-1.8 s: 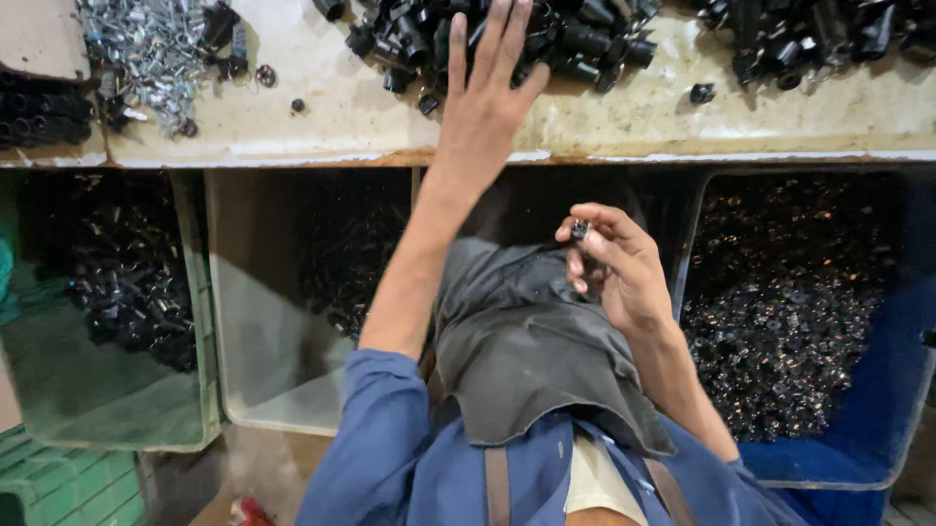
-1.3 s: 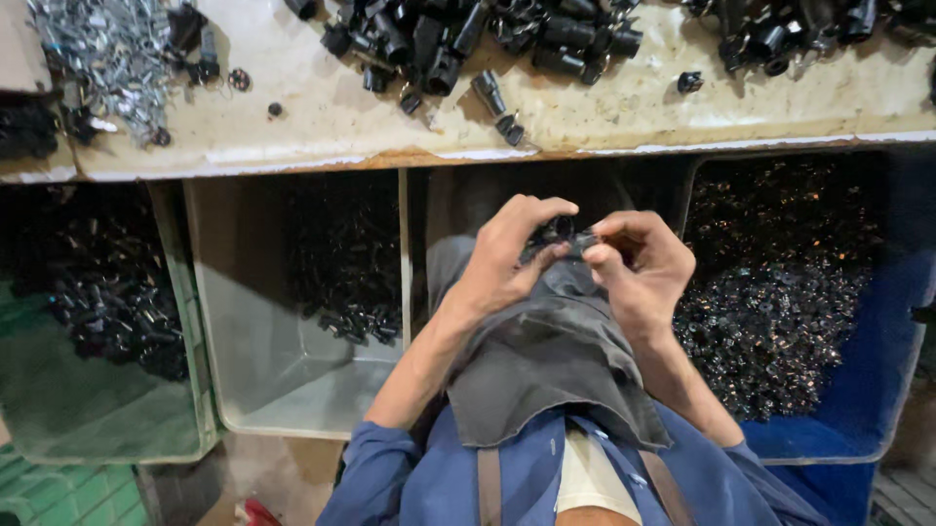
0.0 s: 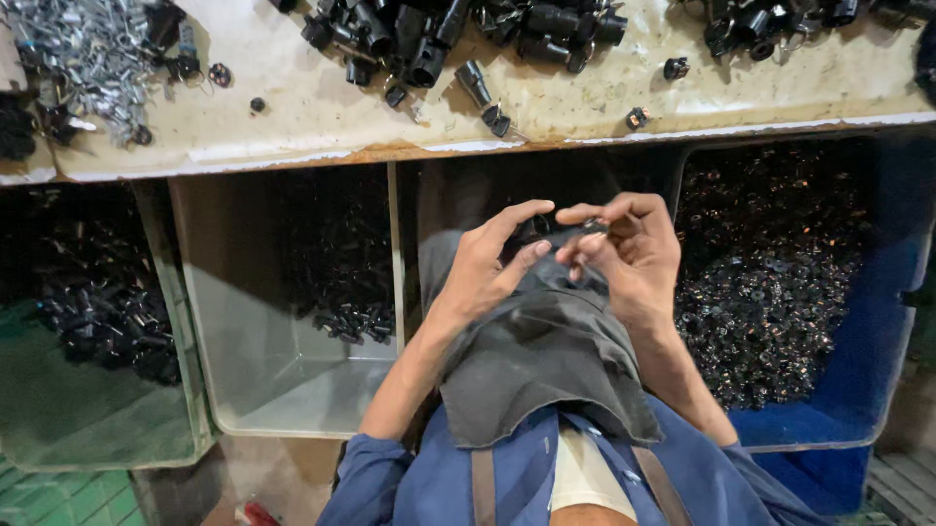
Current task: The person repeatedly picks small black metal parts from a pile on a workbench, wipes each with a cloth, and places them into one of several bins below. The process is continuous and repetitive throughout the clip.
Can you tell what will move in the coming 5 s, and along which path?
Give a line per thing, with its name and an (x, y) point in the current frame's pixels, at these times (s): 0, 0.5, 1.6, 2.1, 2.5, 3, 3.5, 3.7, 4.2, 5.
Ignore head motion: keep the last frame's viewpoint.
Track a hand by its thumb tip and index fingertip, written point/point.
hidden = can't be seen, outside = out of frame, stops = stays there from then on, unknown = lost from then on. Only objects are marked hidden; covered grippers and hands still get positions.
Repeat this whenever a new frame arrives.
small round switch insert: (636, 118) (636, 118) (636, 118) (575, 118) hidden hidden hidden hidden hidden hidden
small round switch insert: (594, 228) (558, 244) hidden hidden hidden hidden hidden hidden hidden hidden
black lock barrel: (532, 229) (541, 251) hidden hidden hidden hidden hidden hidden hidden hidden
black lock barrel with key: (480, 96) (480, 96) (480, 96) (477, 79) (493, 104) (462, 85) hidden hidden hidden hidden
left hand: (547, 248)/(545, 207) (550, 270)/(558, 216) (445, 236)/(460, 241) (498, 132)/(503, 102) (499, 107)/(493, 75) outside outside outside (452, 53)/(408, 14) (426, 64)/(383, 26)
right hand: (589, 240)/(612, 220) (547, 258)/(575, 237) (632, 171)/(642, 150) (581, 109)/(588, 83) (685, 94)/(683, 74) (749, 14)/outside (486, 125)/(507, 58) (544, 96)/(556, 36) (750, 199)/(768, 193) (692, 154)/(723, 173)

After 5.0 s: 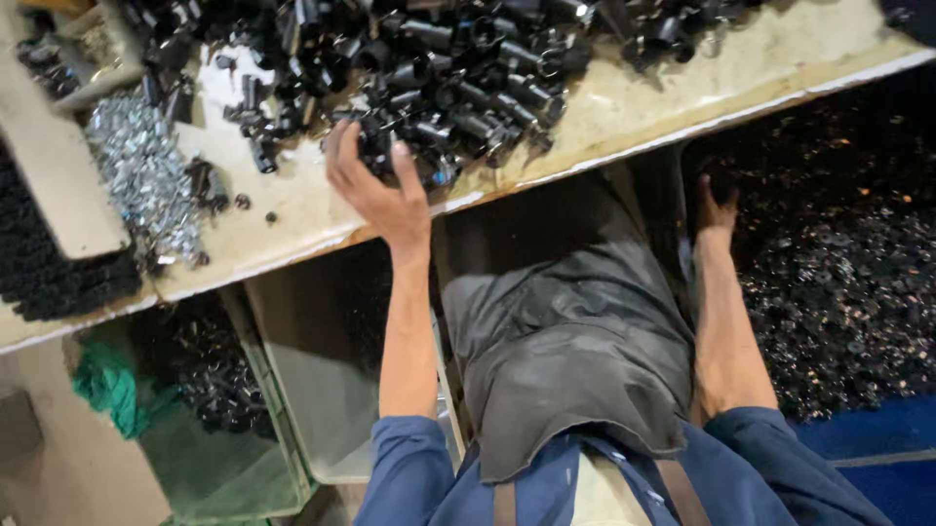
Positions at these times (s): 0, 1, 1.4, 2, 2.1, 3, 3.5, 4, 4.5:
black lock barrel with key: hidden (428, 168) (385, 206) (540, 291) (542, 279) (525, 291) (524, 296) (488, 285) hidden
handful of small switch inserts: hidden hidden hidden (691, 240) (648, 261) (607, 285) (586, 295) (597, 292) (581, 295)
left hand: (397, 145)/(354, 128) (448, 174)/(424, 141) (405, 229)/(396, 169) (554, 298)/(556, 272) (556, 290)/(554, 264) (552, 304)/(543, 257) (556, 294)/(535, 247) (469, 294)/(479, 292) (505, 299)/(500, 287)
right hand: (696, 143)/(745, 149) (697, 180)/(700, 167) (692, 176)/(689, 160) (711, 211)/(688, 194) (664, 234)/(643, 220) (570, 298)/(576, 278) (561, 282)/(558, 276) (597, 256)/(575, 249) (579, 255)/(562, 261)

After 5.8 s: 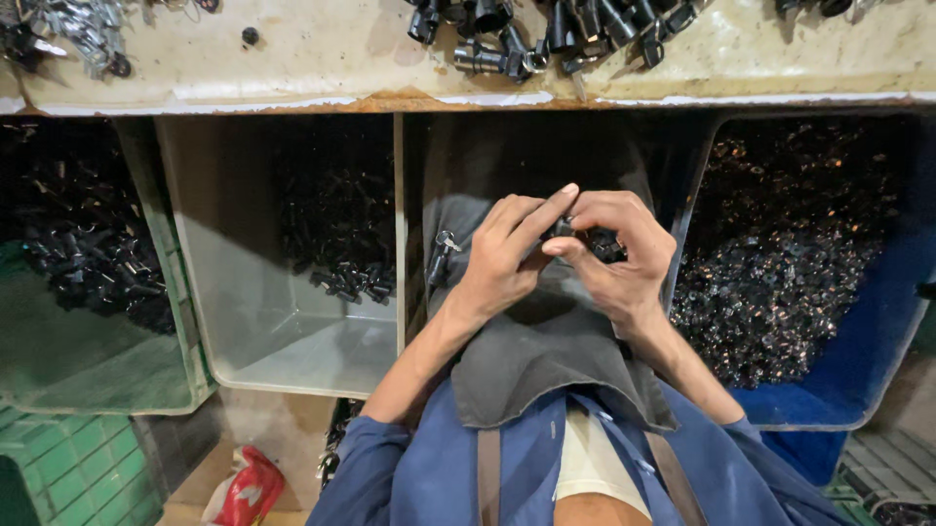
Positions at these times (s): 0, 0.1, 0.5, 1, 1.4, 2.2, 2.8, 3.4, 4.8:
black lock barrel with key: (440, 257) (440, 257) (440, 257) (440, 257) (440, 257) (393, 221) hidden hidden hidden
black lock barrel with key: (553, 231) (549, 233) (545, 226) (539, 213) hidden hidden hidden hidden hidden
handful of small switch inserts: (603, 245) (602, 242) (598, 235) (584, 213) (583, 224) (600, 214) (607, 201) (628, 222) (595, 220)
black lock barrel with key: (481, 60) (481, 60) (481, 60) (481, 60) (481, 60) (481, 60) (481, 60) (493, 151) hidden
left hand: (558, 240)/(568, 188) (561, 242)/(567, 188) (560, 240)/(557, 173) (552, 223)/(541, 162) (405, 203)/(421, 213) (415, 236)/(407, 213) (353, 189)/(342, 170) (496, 159)/(473, 125) (424, 192)/(439, 198)
right hand: (550, 244)/(582, 222) (557, 237)/(570, 215) (559, 223)/(567, 213) (555, 195)/(560, 198) (587, 183)/(574, 163) (607, 174)/(593, 164) (616, 165)/(606, 148) (644, 189)/(632, 153) (603, 187)/(579, 166)

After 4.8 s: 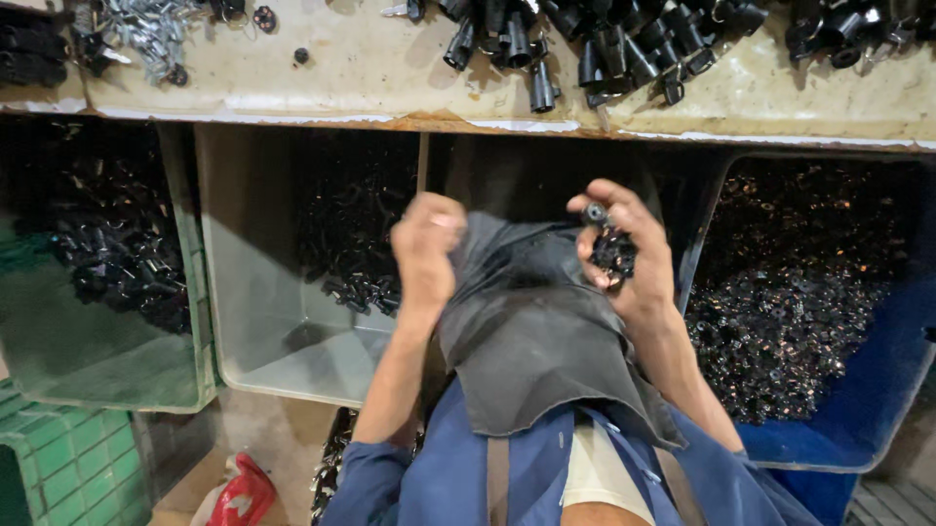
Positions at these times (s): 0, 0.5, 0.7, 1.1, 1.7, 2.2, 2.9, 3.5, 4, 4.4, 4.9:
handful of small switch inserts: (610, 245) (541, 306) (558, 289) (601, 217) (600, 244) (606, 251) (607, 253) (609, 249) (602, 251) (599, 247) (608, 256)
black lock barrel with key: (541, 86) (538, 78) (516, 97) (551, 246) (520, 227) (548, 242) hidden hidden hidden hidden hidden
black lock barrel with key: (459, 47) (459, 47) (459, 47) (459, 47) (459, 47) (459, 47) (459, 47) (503, 169) (545, 235) hidden hidden
black lock barrel with key: hidden hidden hidden hidden hidden hidden hidden (496, 39) (496, 39) (496, 39) (487, 14)
left hand: (446, 209)/(460, 216) (563, 90)/(524, 70) (521, 119)/(503, 88) (551, 257)/(560, 223) (537, 234)/(529, 198) (554, 251)/(567, 199) (421, 148)/(419, 138) (542, 183)/(510, 142) (562, 245)/(561, 185) (410, 183)/(424, 189) (504, 33)/outside
right hand: (619, 214)/(597, 193) (519, 290)/(500, 282) (545, 260)/(525, 252) (619, 185)/(599, 167) (606, 214)/(590, 190) (566, 242)/(565, 229) (620, 211)/(590, 198) (627, 218)/(601, 202) (565, 227)/(567, 218) (594, 218)/(580, 194) (630, 224)/(593, 200)

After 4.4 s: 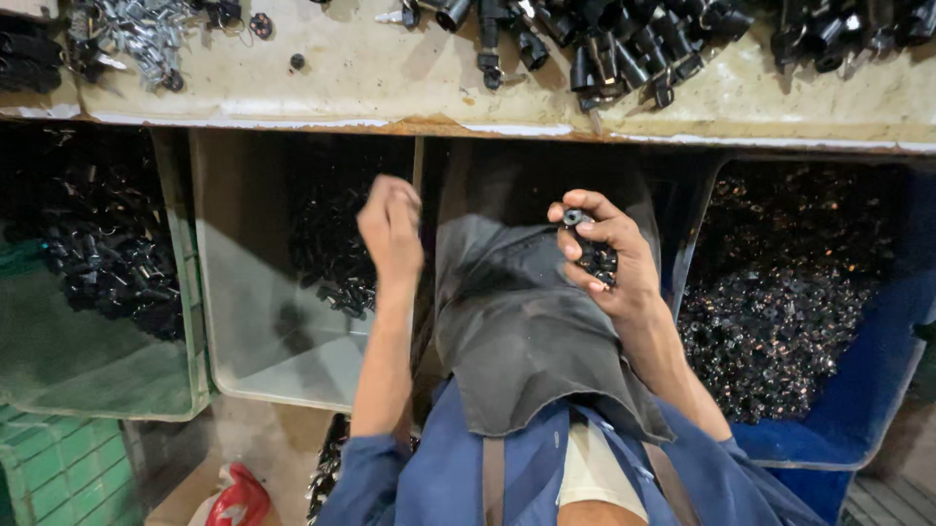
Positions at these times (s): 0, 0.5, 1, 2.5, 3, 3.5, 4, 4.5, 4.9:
handful of small switch inserts: (592, 250) (601, 258) (602, 253) (584, 258) (612, 254) (596, 252) (591, 244) (565, 273) (596, 257)
black lock barrel with key: (488, 48) (479, 22) (480, 147) hidden hidden hidden hidden hidden hidden
black lock barrel with key: hidden hidden (430, 7) (430, 7) (394, 41) (539, 242) hidden hidden hidden
black lock barrel with key: hidden hidden (473, 16) (473, 16) (473, 16) (473, 16) (473, 16) (473, 16) (433, 131)
left hand: (405, 188)/(418, 194) (497, 41)/outside (488, 161)/(492, 127) (409, 164)/(411, 157) (423, 49)/(409, 15) (558, 249)/(565, 198) (439, 199)/(455, 214) (486, 51)/(447, 16) (449, 128)/(447, 110)
right hand: (587, 221)/(572, 198) (622, 226)/(585, 203) (626, 222)/(595, 209) (588, 219)/(561, 215) (632, 230)/(608, 210) (556, 246)/(563, 231) (618, 193)/(586, 192) (553, 227)/(536, 227) (603, 236)/(586, 221)

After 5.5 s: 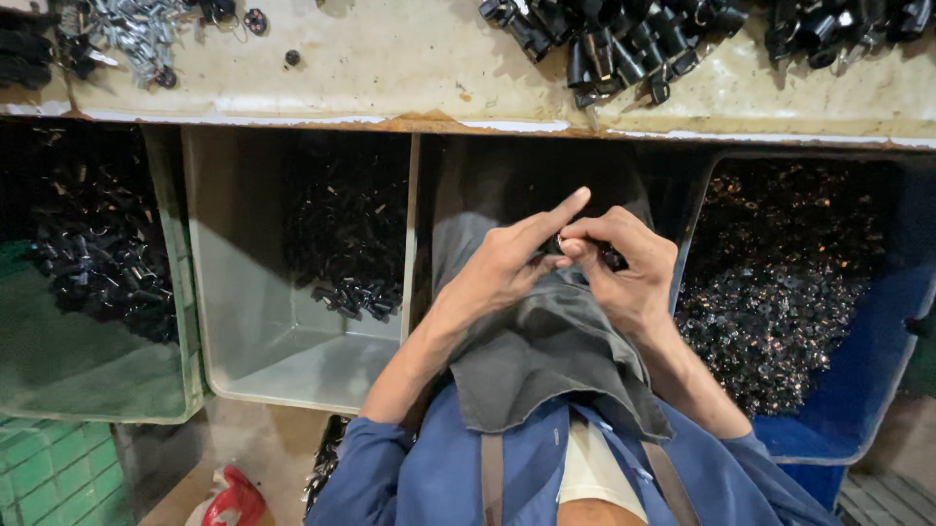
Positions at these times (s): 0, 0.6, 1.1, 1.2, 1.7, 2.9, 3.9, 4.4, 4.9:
handful of small switch inserts: (607, 256) (584, 259) (606, 249) (610, 241) (601, 247) (577, 250) (582, 237) (598, 227) (600, 216)
black lock barrel with key: (550, 245) (339, 216) hidden hidden hidden hidden hidden hidden hidden
black lock barrel: hidden hidden hidden (436, 3) (537, 226) hidden hidden hidden hidden
black lock barrel: hidden hidden hidden hidden (441, 8) (448, 2) (529, 235) hidden hidden
black lock barrel: hidden hidden hidden hidden hidden hidden hidden outside (379, 99)
left hand: (568, 261)/(578, 188) (420, 179)/(422, 174) outside (462, 25)/outside (556, 236)/(559, 184) (450, 13)/outside (545, 243)/(542, 195) (358, 80)/(342, 71) (415, 91)/(371, 75)
right hand: (566, 237)/(572, 228) (589, 218)/(569, 210) (614, 211)/(603, 200) (622, 208)/(606, 195) (562, 228)/(574, 215) (573, 216)/(567, 210) (550, 221)/(551, 214) (600, 187)/(586, 189) (604, 197)/(596, 169)

